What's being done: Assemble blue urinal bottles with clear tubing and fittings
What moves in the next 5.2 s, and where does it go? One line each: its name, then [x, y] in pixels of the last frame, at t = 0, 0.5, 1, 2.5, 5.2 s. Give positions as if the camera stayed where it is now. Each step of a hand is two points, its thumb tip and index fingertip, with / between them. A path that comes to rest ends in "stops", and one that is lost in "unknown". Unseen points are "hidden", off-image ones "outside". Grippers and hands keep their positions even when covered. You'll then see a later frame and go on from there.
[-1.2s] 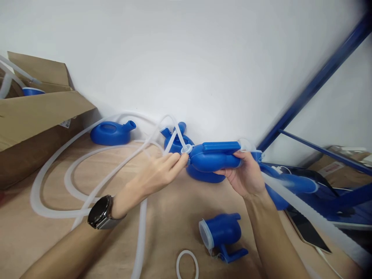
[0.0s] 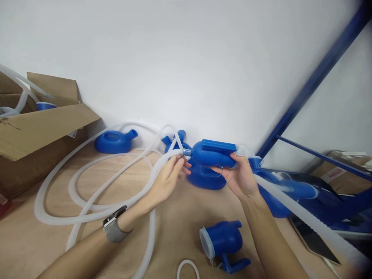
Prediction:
blue funnel cup with handle: [214, 154] [207, 156] [204, 159] [206, 158] [217, 156]
clear corrugated tube: [151, 236] [149, 237] [151, 236] [154, 239] [200, 246]
left hand: [184, 158]/[188, 161] [180, 156]/[183, 163] [182, 162]/[180, 169] [185, 168]/[182, 163] [194, 170]/[196, 171]
right hand: [227, 150]/[224, 148] [220, 154]/[222, 150] [215, 158]/[218, 151] [220, 150]/[217, 144] [215, 159]/[218, 156]

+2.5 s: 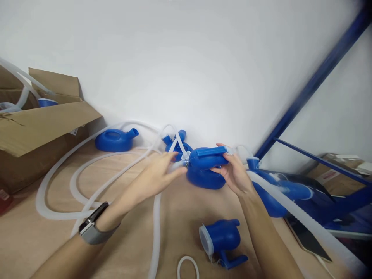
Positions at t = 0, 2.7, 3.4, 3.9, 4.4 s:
blue funnel cup with handle: [208, 158] [217, 157] [234, 148] [220, 147] hidden
blue urinal bottle with white cap: [206, 177] [209, 177] [217, 169] [201, 170] hidden
clear corrugated tube: [156, 235] [199, 243] [283, 224] [278, 235] hidden
left hand: [187, 167]/[184, 162] [195, 170]/[196, 171] [162, 153]/[155, 142] [166, 158]/[159, 145] [168, 153]/[161, 145]
right hand: [222, 150]/[218, 145] [215, 159]/[218, 157] [223, 161]/[227, 154] [209, 163]/[209, 156] unknown

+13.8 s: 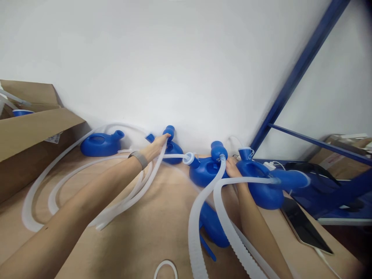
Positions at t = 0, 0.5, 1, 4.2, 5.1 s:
blue funnel cup with handle: [214, 226] [214, 226] [214, 226] [214, 226] [177, 200]
blue urinal bottle with white cap: [206, 172] [207, 172] [206, 172] [209, 160] [209, 160]
white plastic ring: [166, 271] [166, 271] [166, 271] hidden [140, 227]
long clear corrugated tube: hidden [30, 223] [22, 241] outside outside
right hand: [220, 157]/[218, 161] [220, 157]/[218, 161] [218, 156]/[218, 161] [237, 191]/[238, 186] [173, 203]/[179, 190]

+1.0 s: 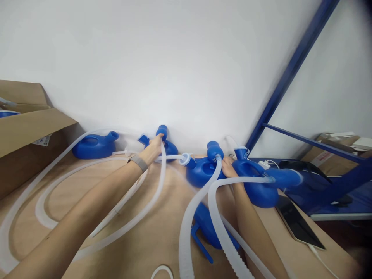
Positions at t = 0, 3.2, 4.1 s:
blue funnel cup with handle: [209, 226] [209, 226] [173, 201]
blue urinal bottle with white cap: [203, 172] [205, 160] [205, 160]
white plastic ring: [162, 274] hidden [137, 230]
long clear corrugated tube: [6, 252] outside outside
right hand: [215, 156]/[214, 161] [233, 191]/[234, 185] [169, 205]/[175, 191]

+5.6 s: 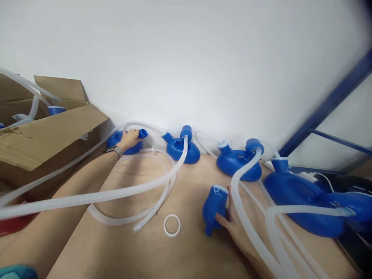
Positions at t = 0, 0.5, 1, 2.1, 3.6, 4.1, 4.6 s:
blue funnel cup with handle: hidden hidden [237, 219] [237, 219] [212, 203] [202, 176] [227, 169]
blue urinal bottle: [125, 143] [124, 153] [128, 198] hidden [125, 191] [127, 190] [127, 190]
white plastic ring: [171, 226] [171, 226] [171, 226] hidden [164, 164] stops
coiled clear tube: [95, 212] [95, 212] [95, 212] [95, 212] [95, 212] [55, 220] [120, 171]
left hand: [142, 139]/[139, 134] [155, 143]/[152, 135] [160, 178]/[161, 167] unknown

